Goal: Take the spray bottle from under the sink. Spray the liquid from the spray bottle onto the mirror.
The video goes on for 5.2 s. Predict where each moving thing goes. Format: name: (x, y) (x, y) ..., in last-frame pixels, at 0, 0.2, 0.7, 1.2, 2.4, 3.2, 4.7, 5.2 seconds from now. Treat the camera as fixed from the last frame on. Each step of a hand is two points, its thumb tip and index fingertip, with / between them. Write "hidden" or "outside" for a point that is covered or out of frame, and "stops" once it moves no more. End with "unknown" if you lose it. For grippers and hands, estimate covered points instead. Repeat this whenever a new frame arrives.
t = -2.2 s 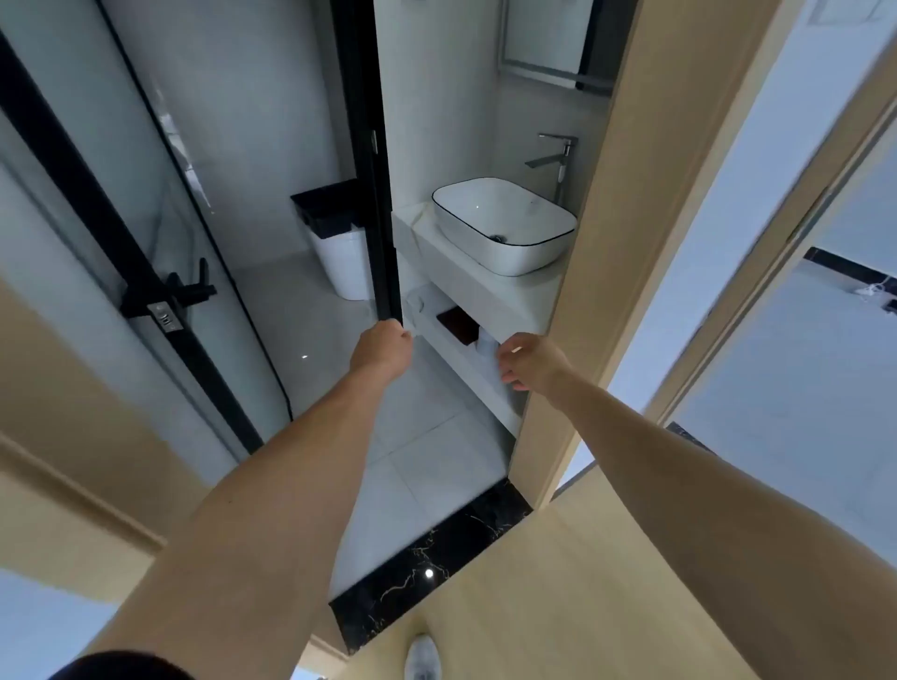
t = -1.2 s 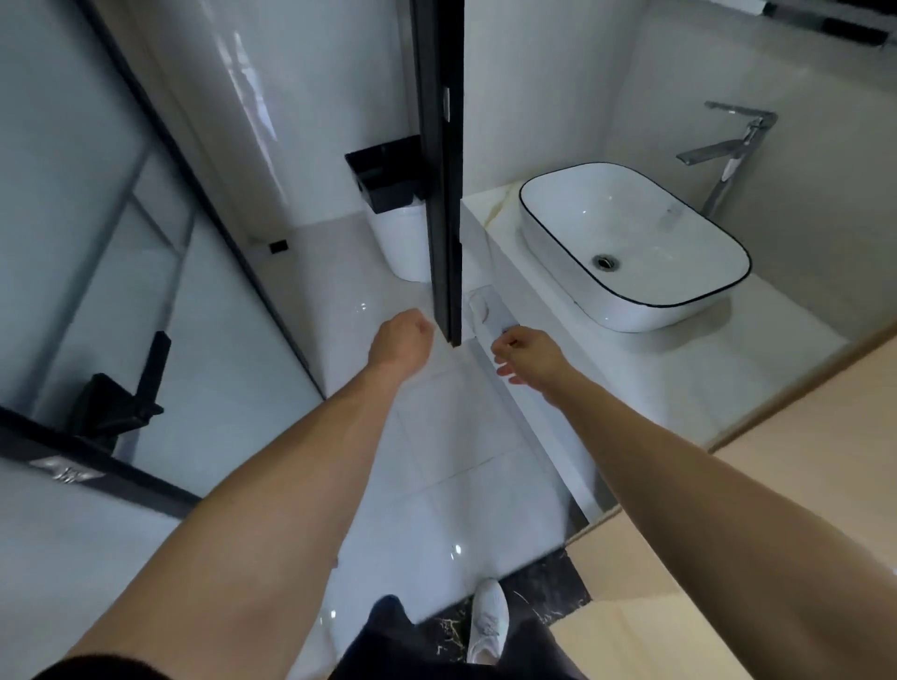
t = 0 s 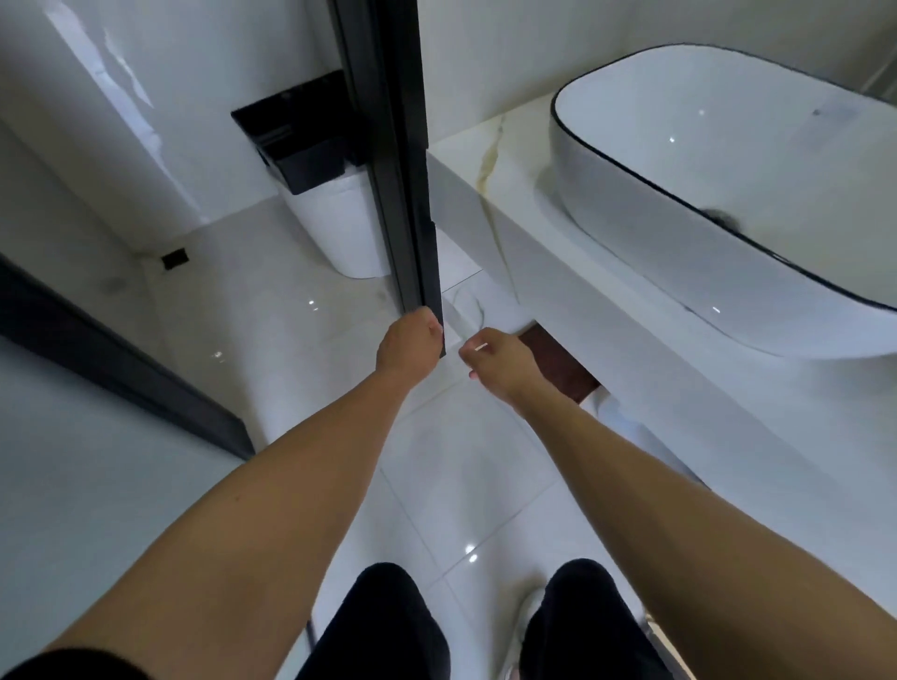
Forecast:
translucent white spray bottle with green trigger: (614, 411) (614, 411) (614, 411) (632, 396) (466, 350) outside hidden hidden
left hand: (429, 321)/(430, 332) (447, 333)/(452, 342) (525, 360)/(529, 350) (589, 394)/(605, 380) (422, 355)/(430, 344) (230, 50)/(198, 24) unknown
right hand: (464, 349)/(463, 353) (479, 365)/(479, 366) (549, 382)/(552, 387) (636, 404)/(668, 400) (451, 356)/(460, 347) outside unknown

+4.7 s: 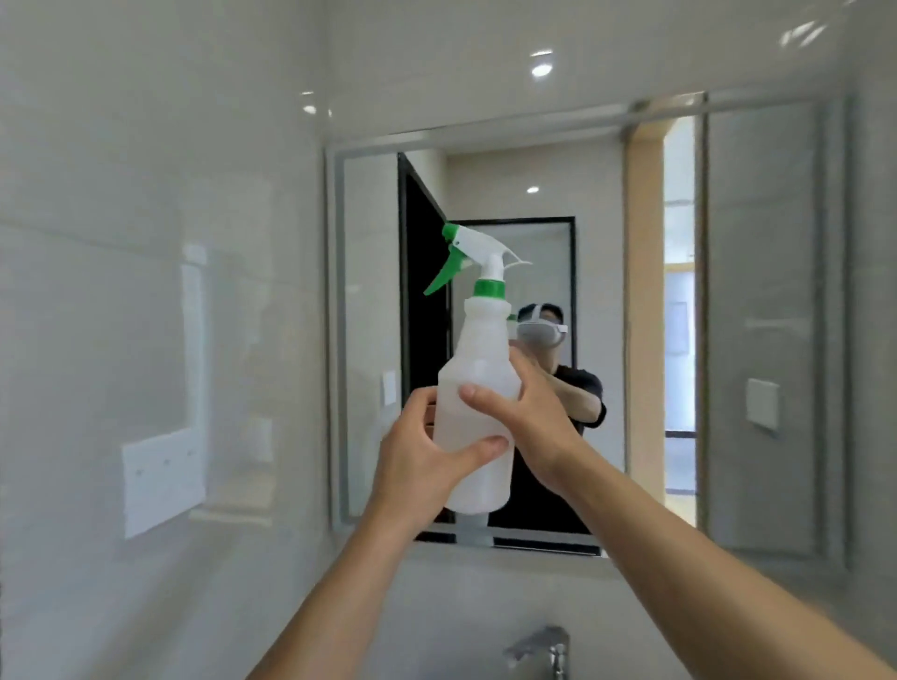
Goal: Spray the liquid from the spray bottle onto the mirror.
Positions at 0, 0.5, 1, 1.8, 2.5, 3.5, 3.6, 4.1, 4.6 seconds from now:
translucent white spray bottle with green trigger: (479, 376) (567, 376) (551, 387) (534, 377) (475, 328) (432, 342) (442, 350) (461, 369) (454, 352)
left hand: (505, 442)/(462, 394) (504, 219)/(516, 240) (498, 222)/(503, 258) (520, 263)/(473, 280) (486, 280)/(466, 256) (454, 250)/(447, 261) (393, 210)/(429, 246) (428, 215)/(433, 233) (477, 281)/(442, 262)
right hand: (456, 392)/(469, 355) (550, 387)/(555, 342) (534, 398)/(537, 346) (502, 383)/(525, 343) (447, 361)/(467, 320) (406, 384)/(429, 337) (419, 385)/(425, 341) (448, 406)/(435, 360) (418, 391)/(445, 343)

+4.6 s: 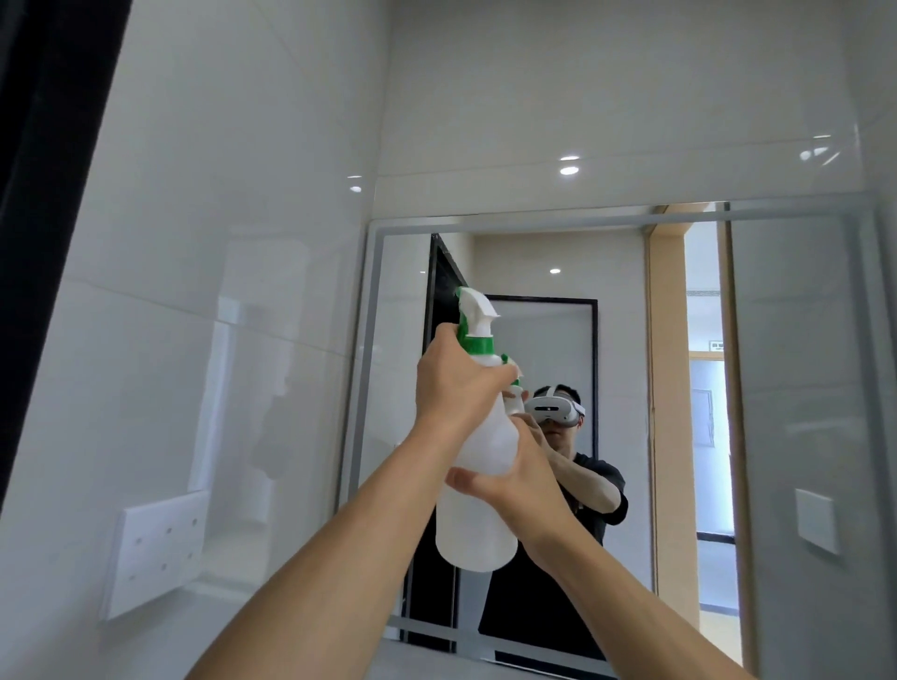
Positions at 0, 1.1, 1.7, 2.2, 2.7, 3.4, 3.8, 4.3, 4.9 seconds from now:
translucent white spray bottle with green trigger: (484, 437) (592, 438) (715, 453) (864, 471) outside outside (832, 591) (679, 561) (531, 551)
left hand: (512, 366)/(477, 343) (617, 373)/(595, 356) (757, 377)/(713, 345) outside/(867, 336) outside outside (863, 519)/(814, 458) (700, 493)/(682, 466) (550, 488)/(532, 462)
right hand: (442, 479)/(474, 426) (540, 474)/(588, 417) (654, 487)/(714, 437) (784, 499)/(862, 451) (854, 540)/outside (814, 622)/outside (755, 611)/(831, 560) (622, 592)/(682, 532) (482, 595)/(534, 530)

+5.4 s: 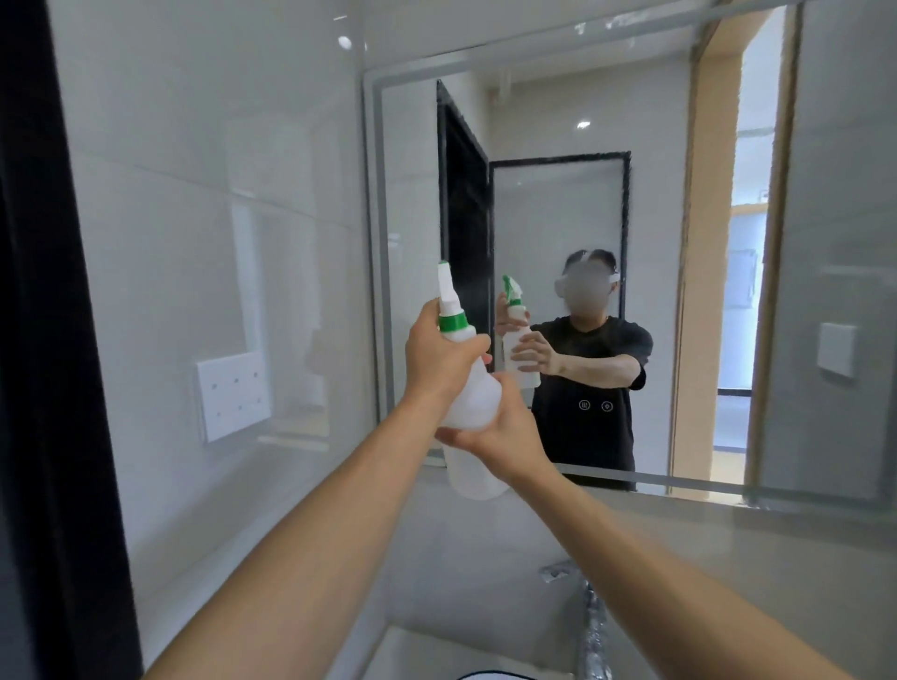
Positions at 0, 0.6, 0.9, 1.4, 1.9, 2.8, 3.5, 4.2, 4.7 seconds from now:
translucent white spray bottle with green trigger: (471, 395) (426, 443) (421, 484) (417, 542) (459, 521) (587, 501) (727, 566) (835, 669) outside
left hand: (488, 341)/(463, 313) (443, 385)/(419, 365) (437, 434)/(417, 405) (428, 491)/(413, 474) (477, 471)/(462, 446) (611, 453)/(596, 422) (773, 521)/(746, 471) (873, 617)/(856, 572) (822, 652)/(804, 605)
right hand: (433, 433)/(477, 384) (390, 484)/(435, 430) (387, 528)/(431, 472) (382, 588)/(428, 537) (423, 555)/(471, 516) (541, 527)/(601, 491) (661, 583)/(749, 556) outside/(854, 674) outside

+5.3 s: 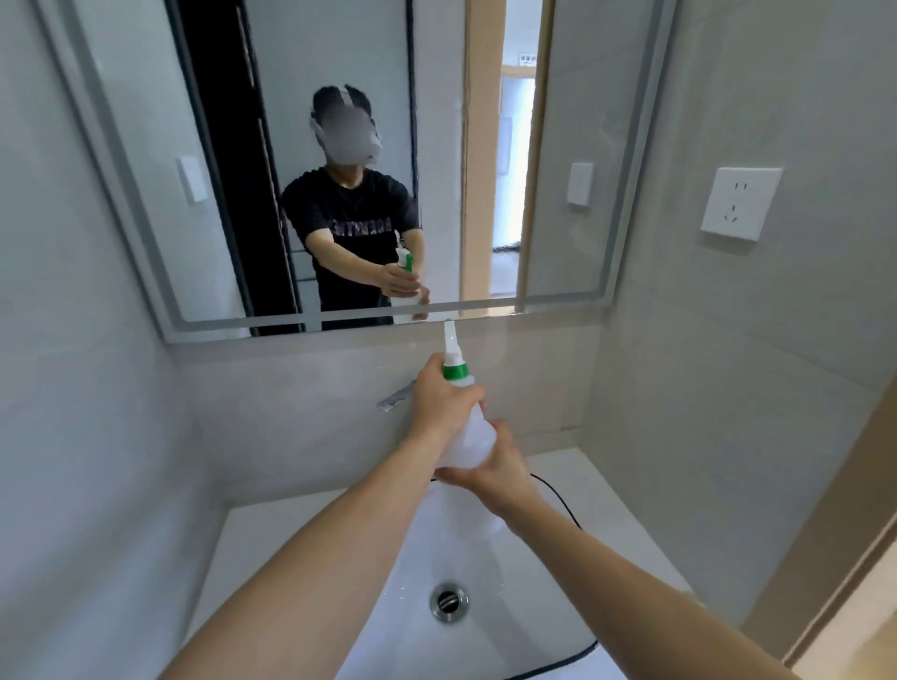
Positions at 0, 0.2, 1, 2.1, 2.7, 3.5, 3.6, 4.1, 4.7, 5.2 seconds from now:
translucent white spray bottle with green trigger: (469, 437) (426, 439) (256, 340) (196, 8) (294, 13) (535, 69) (562, 74) (622, 126) (579, 202) (455, 197)
left hand: (477, 397)/(466, 376) (434, 397)/(421, 376) (260, 286)/(234, 261) outside outside outside outside (666, 53)/(654, 14) (611, 146)/(596, 111) (476, 134)/(454, 117)
right hand: (434, 474)/(473, 433) (391, 480)/(432, 433) (223, 397)/(267, 333) (139, 73)/outside (239, 69)/outside (487, 113)/(540, 60) (511, 113)/(567, 61) (569, 158)/(632, 112) (535, 231)/(588, 189) (415, 238)/(461, 165)

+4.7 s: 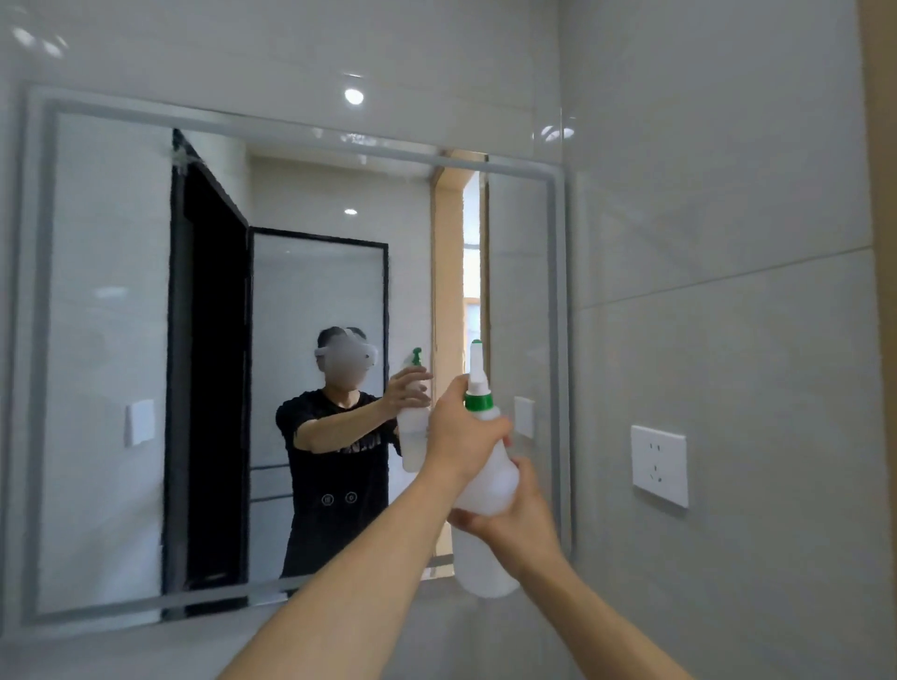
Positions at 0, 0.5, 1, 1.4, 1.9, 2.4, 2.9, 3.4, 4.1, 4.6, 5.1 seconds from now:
translucent white spray bottle with green trigger: (486, 480) (349, 486) (199, 542) (140, 634) outside (401, 653) outside (586, 606) outside outside outside
left hand: (509, 427)/(491, 396) (372, 425)/(354, 408) (234, 471)/(210, 443) (183, 555)/(157, 516) (259, 613)/(244, 564) (430, 602)/(414, 556) (556, 572)/(556, 578) (538, 488)/(558, 496) outside outside outside
right hand: (443, 512)/(497, 462) (298, 537)/(356, 454) (128, 617)/(210, 526) outside/(160, 613) outside/(240, 663) outside/(415, 638) outside/(563, 677) outside/(562, 601) outside outside outside

